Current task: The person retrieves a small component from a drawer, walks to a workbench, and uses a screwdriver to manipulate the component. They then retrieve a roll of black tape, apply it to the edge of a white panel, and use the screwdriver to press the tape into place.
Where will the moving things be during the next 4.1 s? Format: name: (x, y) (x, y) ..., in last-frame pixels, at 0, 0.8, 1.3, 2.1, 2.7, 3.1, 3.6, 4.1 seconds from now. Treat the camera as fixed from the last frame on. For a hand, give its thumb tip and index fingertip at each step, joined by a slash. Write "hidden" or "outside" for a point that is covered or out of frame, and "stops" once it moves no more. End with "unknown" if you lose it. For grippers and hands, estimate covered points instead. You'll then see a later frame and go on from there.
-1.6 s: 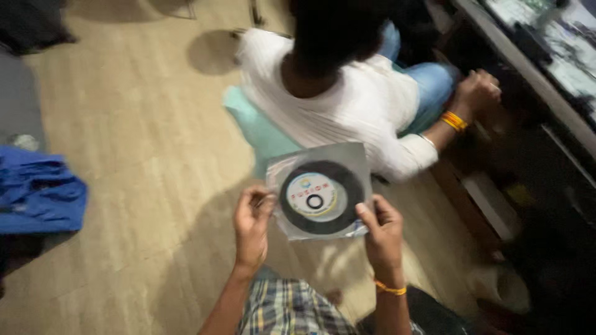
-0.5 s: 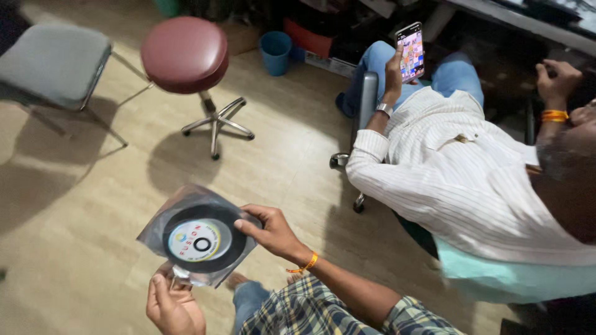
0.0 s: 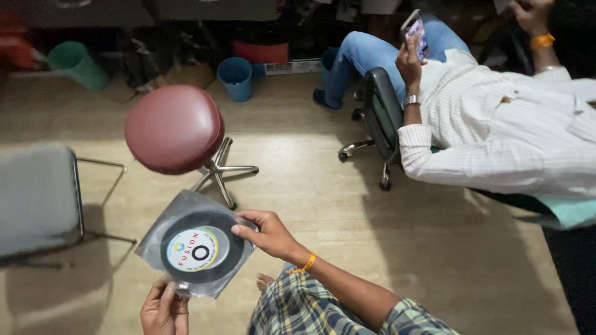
black tape roll: (201, 248) (169, 167) (67, 129) outside outside outside outside outside
clear plastic sleeve with Fusion label: (196, 245) (167, 162) (63, 125) outside outside outside outside outside
left hand: (172, 285)/(172, 274) (145, 184)/(151, 181) (42, 150)/(51, 142) outside outside outside outside outside
right hand: (235, 229)/(232, 224) (201, 155)/(198, 156) (94, 110)/(95, 113) outside outside outside outside outside

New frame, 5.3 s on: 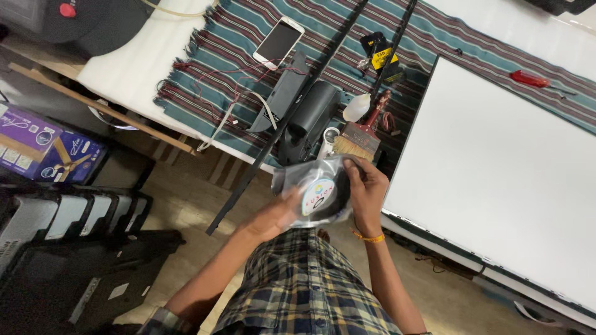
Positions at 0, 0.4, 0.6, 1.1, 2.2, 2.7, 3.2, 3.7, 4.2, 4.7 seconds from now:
black tape roll: (319, 195) (319, 193) (323, 188) (339, 159) (323, 182) (291, 168) (277, 182) (268, 164) (282, 165) (340, 192)
clear plastic sleeve with Fusion label: (314, 193) (315, 193) (318, 186) (337, 156) (320, 180) (290, 163) (381, 108) (308, 58) (294, 91) (294, 91)
left hand: (297, 190)/(318, 182) (298, 183)/(308, 175) (278, 166)/(306, 165) (303, 164)/(305, 145) (300, 178)/(304, 168) (268, 167)/(269, 154) (256, 176)/(271, 179) (243, 158)/(256, 155) (262, 153)/(274, 159) (334, 172)/(336, 188)
right hand: (347, 164)/(345, 158) (348, 159)/(346, 155) (356, 151)/(356, 149) (380, 128)/(382, 125) (354, 142)/(354, 137) (335, 149)/(332, 146) (431, 110)/(416, 119) (338, 85)/(339, 80) (333, 143)/(340, 129) (368, 205)/(387, 193)

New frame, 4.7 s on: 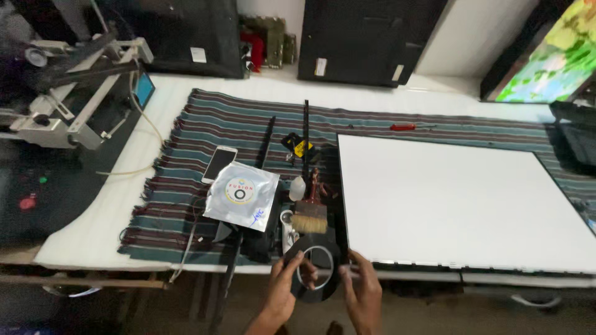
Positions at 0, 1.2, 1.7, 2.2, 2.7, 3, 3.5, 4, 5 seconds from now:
black tape roll: (314, 267) (479, 284) (500, 273) (521, 256) (555, 240) (569, 240) outside outside (557, 204)
left hand: (300, 251)/(309, 265) (436, 274)/(443, 275) (457, 261)/(456, 257) (487, 240)/(487, 237) (538, 221)/(538, 214) (567, 224)/(560, 213) (590, 247)/(585, 249) (572, 238)/(567, 240) (533, 181)/(524, 183)
right hand: (342, 268)/(352, 250) (511, 289)/(513, 278) (578, 296)/(548, 274) (563, 276)/(557, 264) (577, 260)/(573, 248) (586, 253)/(579, 244) outside (586, 247)/(578, 238) (548, 179)/(548, 175)

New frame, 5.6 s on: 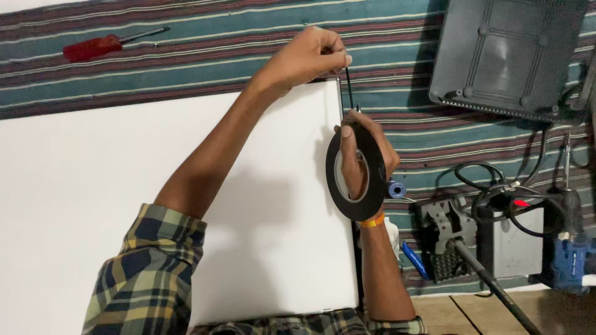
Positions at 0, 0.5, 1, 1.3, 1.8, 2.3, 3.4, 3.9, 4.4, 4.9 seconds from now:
black tape roll: (355, 171) (353, 152) (352, 151) (350, 152) (351, 152) (348, 151) (344, 149) (345, 148) (347, 184) (337, 220)
left hand: (351, 62)/(339, 67) (339, 50)/(334, 55) (335, 68)/(325, 76) (336, 75)/(327, 78) (334, 73)/(327, 75) (333, 75)/(326, 76) (324, 88)/(329, 83) (326, 90)/(331, 87) (321, 81)/(330, 84) (314, 73)/(324, 74)
right hand: (348, 126)/(351, 114) (337, 107)/(338, 99) (337, 105)/(336, 99) (336, 104)/(336, 100) (337, 108)/(338, 101) (334, 107)/(336, 102) (331, 108)/(335, 103) (332, 106)/(336, 103) (346, 142)/(345, 135) (335, 173)/(334, 163)

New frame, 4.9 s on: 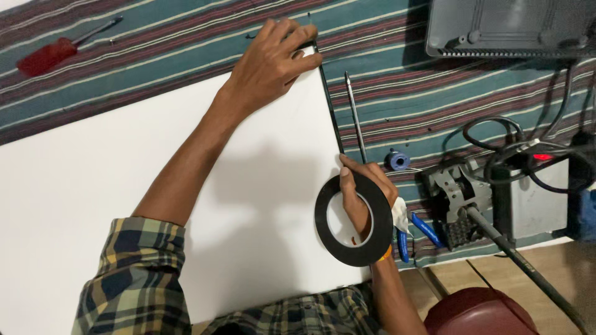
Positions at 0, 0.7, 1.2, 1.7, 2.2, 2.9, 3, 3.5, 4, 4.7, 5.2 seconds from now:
black tape roll: (353, 219) (347, 206) (345, 200) (358, 253) (364, 295) (362, 291) (362, 289) (362, 289) (360, 289) (365, 332) (361, 319)
left hand: (307, 57)/(319, 56) (300, 62)/(315, 54) (322, 121)/(332, 121) (321, 131)/(337, 136) (316, 128)/(334, 134) (317, 130)/(333, 135) (320, 134)/(332, 137) (335, 193)/(342, 194) (338, 223)/(349, 224) (334, 215)/(347, 224) (331, 211)/(345, 221)
right hand: (345, 168)/(343, 157) (342, 160)/(338, 151) (341, 156)/(339, 147) (353, 215)/(358, 199) (359, 251)/(356, 239) (361, 246)/(357, 236) (360, 245)/(356, 235) (361, 245)/(355, 235) (360, 247)/(355, 239) (359, 299)/(361, 285) (354, 283)/(354, 274)

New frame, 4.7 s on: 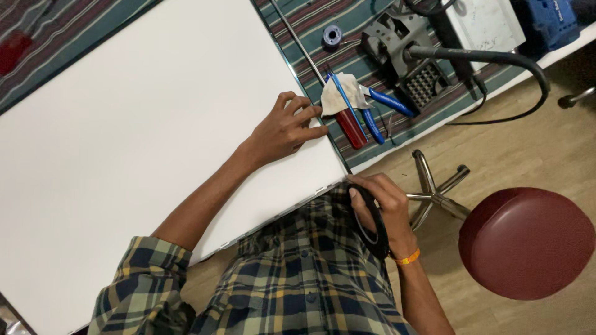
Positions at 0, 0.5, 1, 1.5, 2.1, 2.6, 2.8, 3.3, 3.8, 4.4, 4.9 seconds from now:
black tape roll: (369, 220) (368, 220) (368, 218) (365, 215) (369, 220) (360, 202) hidden hidden hidden hidden hidden
blue-handled craft knife: (345, 98) (345, 98) (345, 98) (345, 98) (345, 98) (345, 98) (345, 98) (330, 76) (363, 99) (391, 172) (393, 179)
left hand: (312, 128)/(325, 130) (308, 126)/(323, 129) (318, 145)/(329, 143) (331, 172)/(341, 167) (346, 186)/(351, 182) (346, 180)/(351, 173) (350, 174)/(351, 171) (345, 175)/(346, 173) (348, 180)/(347, 175) (352, 182)/(353, 180) (352, 184)/(352, 180)
right hand: (352, 189)/(351, 175) (351, 187)/(347, 178) (351, 184)/(347, 175) (348, 186)/(345, 175) (351, 197)/(354, 186) (376, 214)/(356, 190) (372, 166)/(360, 158) (319, 67)/(328, 63) (348, 84)/(354, 66) (374, 172)/(369, 165) (371, 185)/(367, 181)

